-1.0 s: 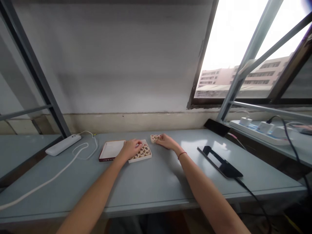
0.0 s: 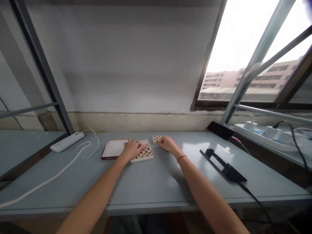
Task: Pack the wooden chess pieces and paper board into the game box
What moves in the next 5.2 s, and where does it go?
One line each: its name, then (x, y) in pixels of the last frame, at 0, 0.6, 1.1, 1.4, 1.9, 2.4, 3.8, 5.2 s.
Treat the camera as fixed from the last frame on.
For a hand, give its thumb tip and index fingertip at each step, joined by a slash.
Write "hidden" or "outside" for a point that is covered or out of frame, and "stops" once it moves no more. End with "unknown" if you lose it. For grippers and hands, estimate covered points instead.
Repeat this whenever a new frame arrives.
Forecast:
round wooden chess piece: hidden hidden (147, 140) (147, 140) (164, 137) (164, 139) (164, 141) hidden
left hand: (144, 145)/(141, 149) (144, 145)/(143, 145) (146, 141)/(147, 140) (147, 140)/(148, 137) (145, 140)/(148, 138) (145, 142)/(147, 139) (148, 145)/(150, 143) (149, 146)/(151, 144)
right hand: (160, 143)/(162, 146) (151, 146)/(147, 144) (147, 145)/(146, 142) (147, 143)/(146, 145) (164, 136)/(163, 136) (164, 140)/(166, 142) (165, 138)/(168, 144) (151, 144)/(147, 146)

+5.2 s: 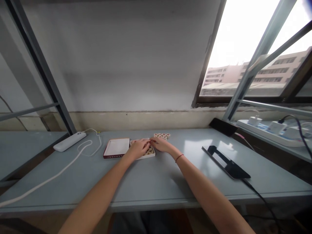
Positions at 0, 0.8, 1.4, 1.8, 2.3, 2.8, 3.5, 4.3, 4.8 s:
round wooden chess piece: (150, 140) (169, 138) (170, 140) (170, 140) hidden hidden hidden hidden hidden
left hand: (150, 144)/(152, 142) (153, 146)/(152, 146) (153, 144)/(154, 147) (154, 146)/(154, 143) (153, 151)/(153, 143) (153, 160)/(152, 148) (154, 158)/(153, 146) (137, 144)/(138, 149) (140, 143)/(141, 142)
right hand: (152, 142)/(148, 144) (169, 138)/(173, 142) (153, 144)/(149, 145) (152, 147)/(152, 149) (172, 137)/(173, 140) (172, 143)/(174, 145) (159, 139)/(158, 142) (154, 144)/(154, 148) (151, 142)/(148, 142)

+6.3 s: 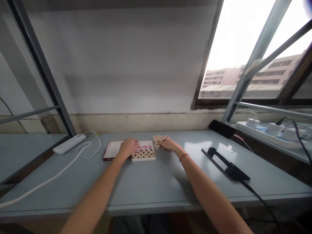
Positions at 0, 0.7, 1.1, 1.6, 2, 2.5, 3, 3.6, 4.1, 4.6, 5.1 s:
left hand: (138, 144)/(138, 142) (139, 145)/(138, 144) (139, 146)/(138, 145) (138, 145)/(139, 145) (138, 145)/(139, 146) (138, 146)/(139, 146) (137, 145)/(139, 146) (140, 146)/(138, 151) (143, 149)/(140, 153) (142, 151)/(142, 150) (142, 151)/(138, 153)
right hand: (159, 143)/(164, 146) (157, 150)/(161, 149) (157, 150)/(162, 150) (157, 149)/(161, 149) (157, 149)/(161, 149) (157, 149)/(161, 149) (158, 148)/(161, 149) (155, 153)/(162, 152) (150, 160)/(159, 156) stops

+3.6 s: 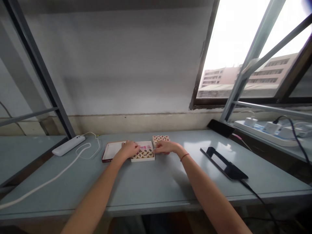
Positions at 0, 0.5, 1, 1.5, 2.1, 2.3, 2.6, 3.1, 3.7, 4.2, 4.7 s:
round wooden chess piece: hidden hidden hidden hidden (149, 141) (159, 142) (160, 146) stops
round wooden chess piece: hidden hidden hidden hidden hidden (139, 137) (143, 139) (159, 140) (164, 146) hidden hidden
left hand: (139, 146)/(137, 152) (142, 149)/(139, 154) (141, 152)/(141, 151) (141, 152)/(137, 153) (147, 140)/(146, 140) (143, 138)/(142, 136) (144, 142)/(144, 137) (149, 144)/(148, 139) (145, 144)/(146, 144) stops
right hand: (154, 153)/(161, 152) (149, 160)/(158, 156) (149, 159)/(158, 157) (148, 158)/(158, 157) (150, 142)/(152, 145) (158, 143)/(164, 145) (159, 146)/(167, 149) (157, 140)/(164, 145) (159, 144)/(166, 149) (161, 149)/(167, 150) (161, 148)/(165, 150)

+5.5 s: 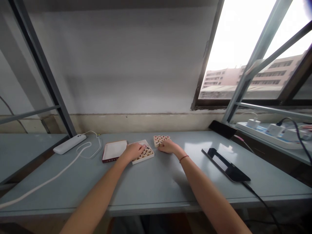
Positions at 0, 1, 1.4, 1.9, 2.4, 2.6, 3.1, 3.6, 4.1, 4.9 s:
round wooden chess piece: hidden hidden hidden hidden (161, 138) (168, 144) (161, 143) (170, 143) (167, 144) (167, 143)
round wooden chess piece: hidden hidden hidden hidden (144, 137) (142, 138) (150, 142) (159, 141) hidden hidden
left hand: (146, 146)/(141, 153) (144, 146)/(140, 154) (144, 148)/(140, 155) (145, 146)/(143, 148) (145, 137)/(145, 137) (144, 139)/(144, 135) (153, 146)/(152, 141) (160, 144)/(159, 140) (162, 145)/(163, 143) (161, 145)/(161, 142)
right hand: (160, 149)/(164, 152) (153, 153)/(156, 157) (153, 154)/(156, 159) (154, 152)/(158, 156) (160, 139)/(164, 144) (167, 144)/(170, 147) (159, 141)/(165, 147) (169, 142)/(173, 146) (167, 148)/(173, 148) (169, 148)/(172, 149)

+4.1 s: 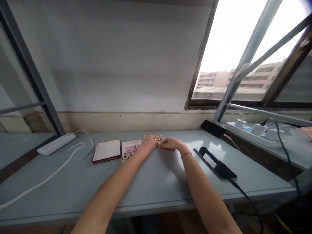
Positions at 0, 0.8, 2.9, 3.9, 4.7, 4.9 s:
round wooden chess piece: hidden hidden (143, 141) (149, 145) (151, 144) hidden
left hand: (156, 144)/(156, 143) (154, 144)/(155, 142) (146, 144)/(145, 139) (147, 145)/(147, 144) (141, 139)/(142, 139) (137, 139)/(138, 142)
right hand: (160, 148)/(166, 148) (162, 147)/(166, 148) (160, 141)/(166, 146) (163, 144)/(170, 147) (160, 140)/(161, 141) (150, 141)/(148, 142)

